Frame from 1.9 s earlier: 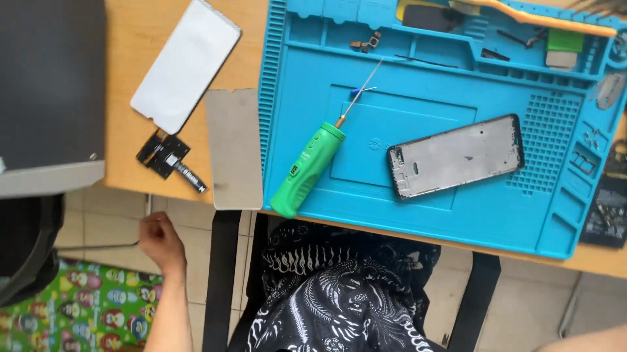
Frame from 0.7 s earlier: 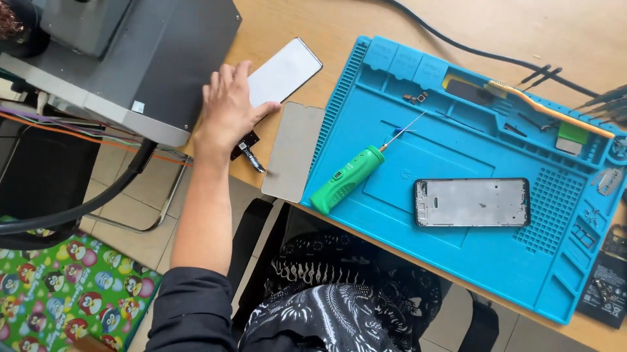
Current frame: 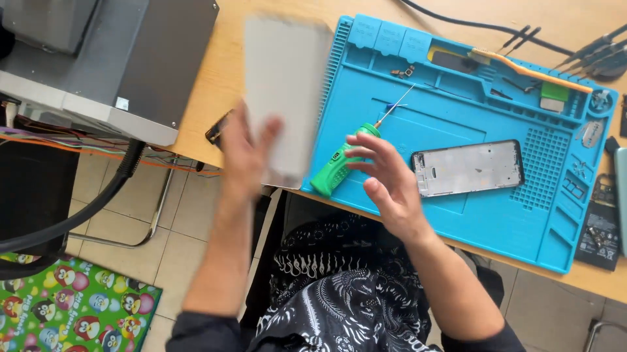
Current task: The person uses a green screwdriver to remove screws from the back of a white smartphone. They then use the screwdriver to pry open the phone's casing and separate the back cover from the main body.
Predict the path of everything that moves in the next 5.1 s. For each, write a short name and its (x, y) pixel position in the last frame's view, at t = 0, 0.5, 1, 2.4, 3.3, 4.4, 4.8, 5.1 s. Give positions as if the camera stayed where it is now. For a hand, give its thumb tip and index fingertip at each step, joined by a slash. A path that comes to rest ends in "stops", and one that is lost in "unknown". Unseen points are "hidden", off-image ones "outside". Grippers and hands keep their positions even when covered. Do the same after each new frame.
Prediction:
black-edged phone display panel: (284, 106) (398, 219) (415, 252) (260, 218) (238, 216) (237, 239) (224, 240) (223, 240)
white backlight sheet: (282, 98) (356, 201) (274, 148) stops
green electric screwdriver: (343, 161) (343, 161) (343, 161) (351, 175) (384, 313) (340, 323) (340, 323) (335, 323)
left hand: (286, 115)/(274, 101) (340, 208)/(331, 212) (268, 145)/(237, 113) (295, 262)/(281, 206) (235, 240)/(275, 200) (242, 264)/(270, 215) (230, 270)/(251, 209) (227, 269)/(250, 214)
right hand: (364, 184)/(361, 142) (412, 221)/(389, 197) (441, 252)/(398, 227) (354, 159)/(352, 139) (373, 325)/(374, 279) (322, 340)/(325, 303) stops

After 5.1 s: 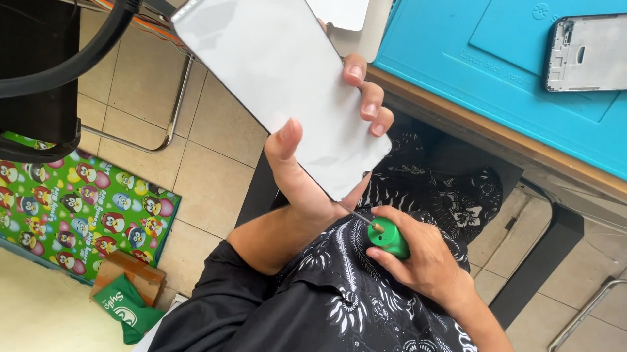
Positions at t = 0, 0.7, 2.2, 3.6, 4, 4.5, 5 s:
black-edged phone display panel: (286, 83) (299, 86) (386, 98) (386, 99) (328, 100) (280, 101) (267, 98)
green electric screwdriver: (389, 238) (396, 233) (453, 213) (453, 215) (443, 217) (423, 220) (426, 223)
left hand: (294, 125)/(328, 51) (308, 134)/(358, 39) (366, 115)/(432, 95) (370, 116)/(433, 96) (331, 120)/(379, 75) (293, 130)/(331, 85) (258, 139)/(301, 64)
right hand: (370, 251)/(378, 211) (373, 244)/(387, 205) (427, 218)/(443, 190) (430, 218)/(442, 192) (415, 219)/(431, 193) (394, 226)/(412, 194) (399, 235)/(418, 197)

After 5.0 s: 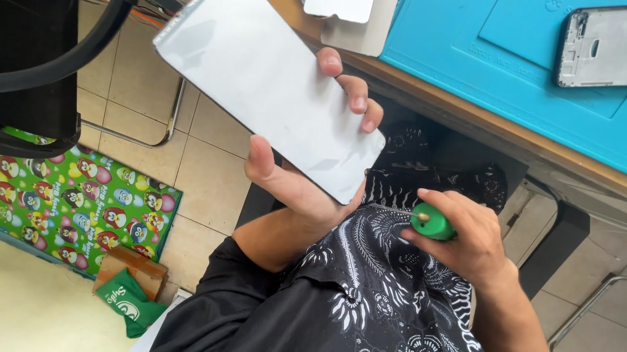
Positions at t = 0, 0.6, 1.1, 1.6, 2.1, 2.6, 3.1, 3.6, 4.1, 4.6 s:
black-edged phone display panel: (272, 93) (424, 124) (523, 122) (522, 117) (499, 92) outside outside outside (537, 11) outside
white backlight sheet: (339, 10) (339, 10) (339, 10) outside outside stops
green electric screwdriver: (432, 221) (476, 206) (511, 210) (528, 200) (547, 172) outside outside outside outside outside
black and silver phone chassis: (599, 47) (599, 47) (599, 47) (599, 47) (599, 47) (599, 47) outside outside stops
left hand: (263, 135)/(308, 58) (425, 148)/(482, 102) (321, 19)/outside outside (538, 43)/outside outside outside outside (518, 62)/outside outside
right hand: (403, 233)/(424, 195) (463, 208)/(485, 170) (509, 195)/(541, 182) (527, 184)/(555, 173) (509, 169)/(541, 145) outside outside outside outside outside

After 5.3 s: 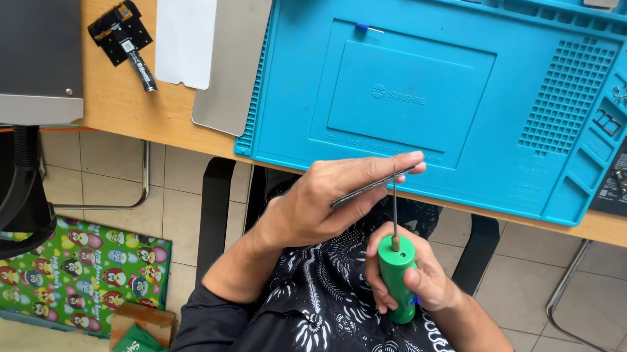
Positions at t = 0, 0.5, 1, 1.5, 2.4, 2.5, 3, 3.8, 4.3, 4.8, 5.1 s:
black-edged phone display panel: (372, 186) (369, 182) (363, 182) (357, 197) (358, 197) (359, 197) (357, 199) (358, 198) (357, 199) (362, 188) (370, 181)
green electric screwdriver: (398, 278) (396, 273) (393, 268) (434, 228) (441, 208) (438, 209) (441, 211) (440, 213) (419, 211) (430, 216) (436, 228)
left hand: (385, 189)/(414, 156) (381, 184)/(412, 153) (379, 183)/(406, 157) (378, 184)/(406, 157) (375, 176)/(403, 151) (375, 176)/(403, 154) (374, 178)/(402, 157) (376, 176)/(405, 158) (371, 175)/(398, 154) (371, 180)/(398, 151) (377, 181)/(402, 149)
right hand: (405, 272)/(372, 255) (402, 268)/(371, 256) (397, 263)/(368, 252) (406, 244)/(412, 208) (415, 217)/(434, 184) (411, 218)/(429, 185) (416, 220)/(434, 187) (413, 221)/(432, 190) (394, 221)/(410, 189) (403, 229)/(419, 194) (408, 240)/(426, 204)

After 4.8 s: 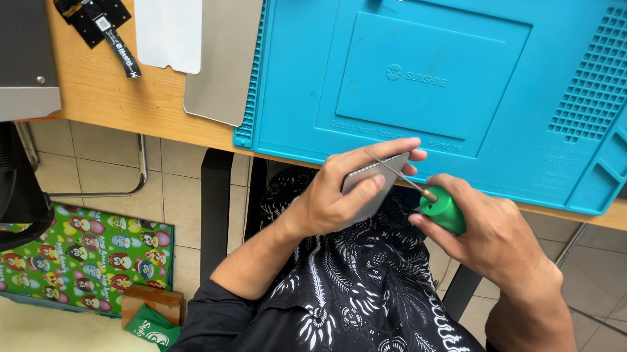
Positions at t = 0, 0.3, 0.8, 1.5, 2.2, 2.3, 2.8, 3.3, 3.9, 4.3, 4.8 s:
black-edged phone display panel: (373, 186) (382, 178) (380, 178) (376, 184) (376, 181) (376, 182) (374, 180) (372, 179) (373, 179) (371, 184) (374, 219)
green electric screwdriver: (444, 210) (450, 224) (446, 221) (438, 220) (437, 219) (437, 219) (439, 218) (444, 217) (447, 216) (487, 193) (490, 119)
left hand: (383, 178)/(413, 144) (390, 179)/(419, 143) (387, 175)/(416, 138) (386, 174)/(412, 138) (385, 171)/(411, 134) (385, 170)/(411, 134) (384, 170)/(411, 134) (384, 168)/(410, 132) (383, 168)/(409, 130) (382, 170)/(410, 132) (377, 204)/(416, 164)
right hand: (414, 224)/(432, 187) (420, 235)/(439, 197) (416, 233)/(433, 195) (411, 230)/(428, 196) (410, 228)/(428, 191) (409, 227)/(428, 191) (412, 228)/(430, 193) (415, 227)/(435, 191) (416, 223)/(436, 189) (446, 202)/(476, 162) (447, 140)/(487, 93)

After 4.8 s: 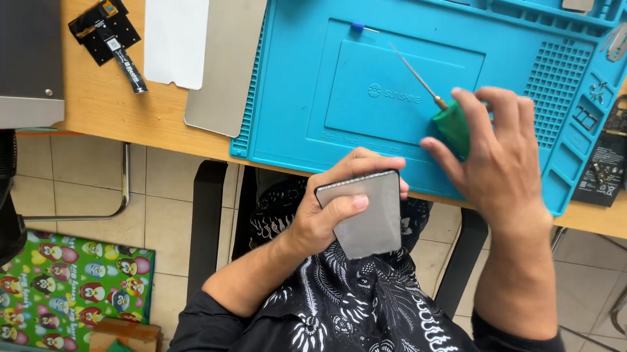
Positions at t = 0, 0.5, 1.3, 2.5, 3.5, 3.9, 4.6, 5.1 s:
black-edged phone display panel: (362, 213) (382, 269) (359, 331) (364, 310) (389, 257) (372, 252) (341, 189) (363, 135)
green electric screwdriver: (458, 132) (476, 152) (476, 152) (476, 152) (476, 152) (476, 152) (476, 152) (518, 261)
left hand: (365, 198)/(397, 164) (382, 250)/(382, 238) (343, 311)/(339, 308) (342, 275)/(340, 285) (197, 184)/(200, 187) (208, 178)/(214, 170) (347, 188)/(376, 171) (410, 165)/(424, 175)
right hand: (423, 148)/(453, 109) (390, 268)/(412, 273) (366, 318)/(388, 321) (370, 301)/(389, 306) (396, 254)/(394, 259) (385, 259)/(383, 252) (447, 191)/(466, 160) (495, 251)/(504, 214)

